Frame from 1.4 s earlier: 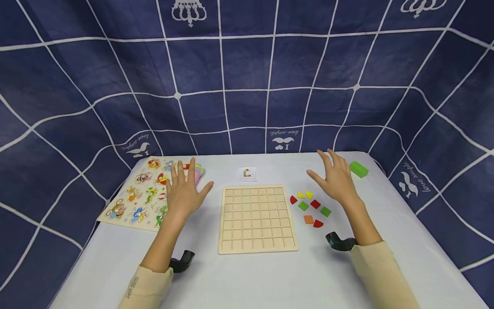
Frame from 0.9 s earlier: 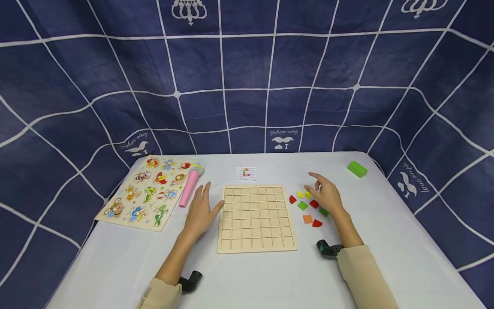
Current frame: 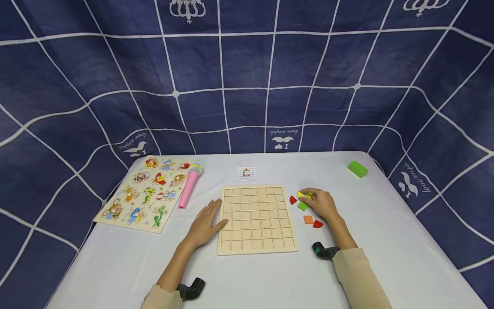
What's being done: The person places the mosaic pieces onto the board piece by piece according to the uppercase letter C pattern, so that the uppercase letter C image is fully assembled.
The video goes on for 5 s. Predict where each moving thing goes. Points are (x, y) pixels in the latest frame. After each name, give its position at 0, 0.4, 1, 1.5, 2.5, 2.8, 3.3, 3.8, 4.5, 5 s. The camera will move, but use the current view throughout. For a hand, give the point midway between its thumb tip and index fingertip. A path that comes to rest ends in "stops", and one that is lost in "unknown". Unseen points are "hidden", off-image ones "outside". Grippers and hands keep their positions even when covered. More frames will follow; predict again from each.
yellow quarter-circle tile: (301, 195) (302, 194) (277, 184) (262, 194) stops
red square tile: (314, 205) (314, 205) (314, 205) (314, 205) (314, 205) (314, 205) (314, 205) (313, 204) (299, 190) (267, 186)
right hand: (299, 197) (300, 196) (275, 186) (259, 196) (266, 198) (285, 194) (308, 202) (316, 209) (301, 193) (267, 188)

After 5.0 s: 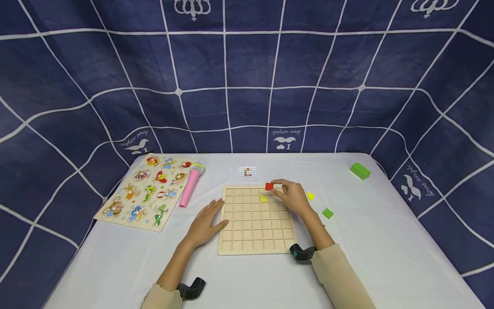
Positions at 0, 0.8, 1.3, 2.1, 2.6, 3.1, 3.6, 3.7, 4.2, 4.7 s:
red square tile: (269, 186) (256, 199) stops
yellow quarter-circle tile: (311, 197) (311, 197) (311, 197) (311, 197) (311, 195) (310, 194) (309, 195) (309, 195) (303, 190) (267, 185)
right hand: (270, 188) (254, 199) (256, 198) (310, 197) (313, 199) (310, 196) (311, 197) (311, 197) (303, 192) (267, 186)

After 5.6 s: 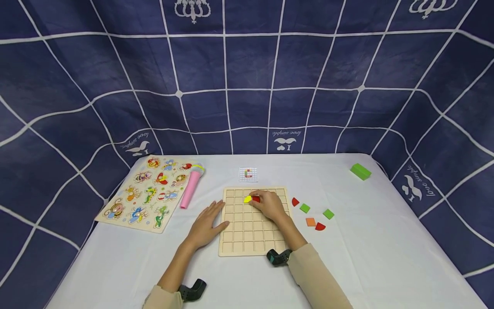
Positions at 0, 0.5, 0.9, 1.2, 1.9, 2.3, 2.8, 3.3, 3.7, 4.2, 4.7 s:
green square tile: (305, 209) (305, 209) (305, 209) (305, 208) (305, 207) (304, 204) (274, 204) (250, 207) stops
right hand: (246, 201) (247, 201) (268, 197) (293, 199) (308, 211) (306, 207) (275, 206) (250, 209) (246, 209) (250, 208) (288, 206)

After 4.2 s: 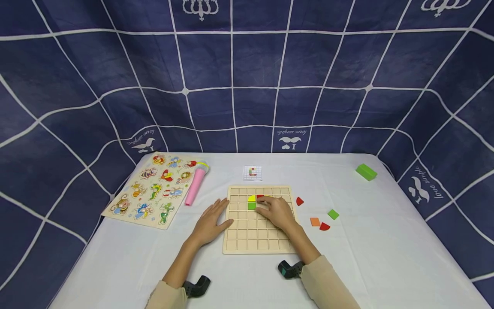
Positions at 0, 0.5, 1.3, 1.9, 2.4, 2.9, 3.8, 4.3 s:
green square tile: (333, 215) (333, 215) (334, 214) (332, 212) (301, 205) (269, 212) (252, 214) (252, 214)
right hand: (254, 207) (293, 205) (335, 215) (336, 216) (305, 208) (269, 215) (252, 217) (268, 209)

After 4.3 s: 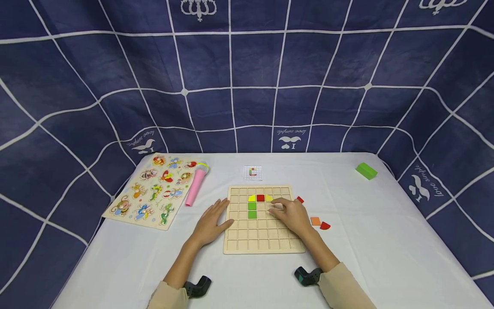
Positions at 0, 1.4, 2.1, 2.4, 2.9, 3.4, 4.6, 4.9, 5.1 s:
red quarter-circle tile: (300, 200) (299, 199) (297, 197) (278, 202) (254, 220) stops
right hand: (269, 209) (301, 204) (299, 200) (280, 205) (254, 223) (252, 226) (291, 218) (311, 220) (317, 224)

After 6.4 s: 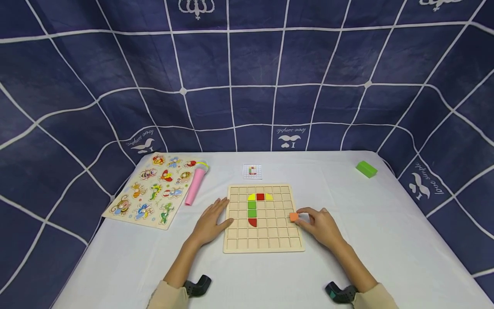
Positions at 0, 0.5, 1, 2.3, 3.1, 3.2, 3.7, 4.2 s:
orange square tile: (294, 217) (269, 222) (264, 221) stops
red quarter-circle tile: (325, 224) (325, 224) (325, 224) (325, 224) (321, 223) (319, 221) (309, 212) (310, 212)
right hand: (296, 219) (270, 226) (263, 225) (318, 226) (320, 226) (318, 225) (308, 216) (308, 215)

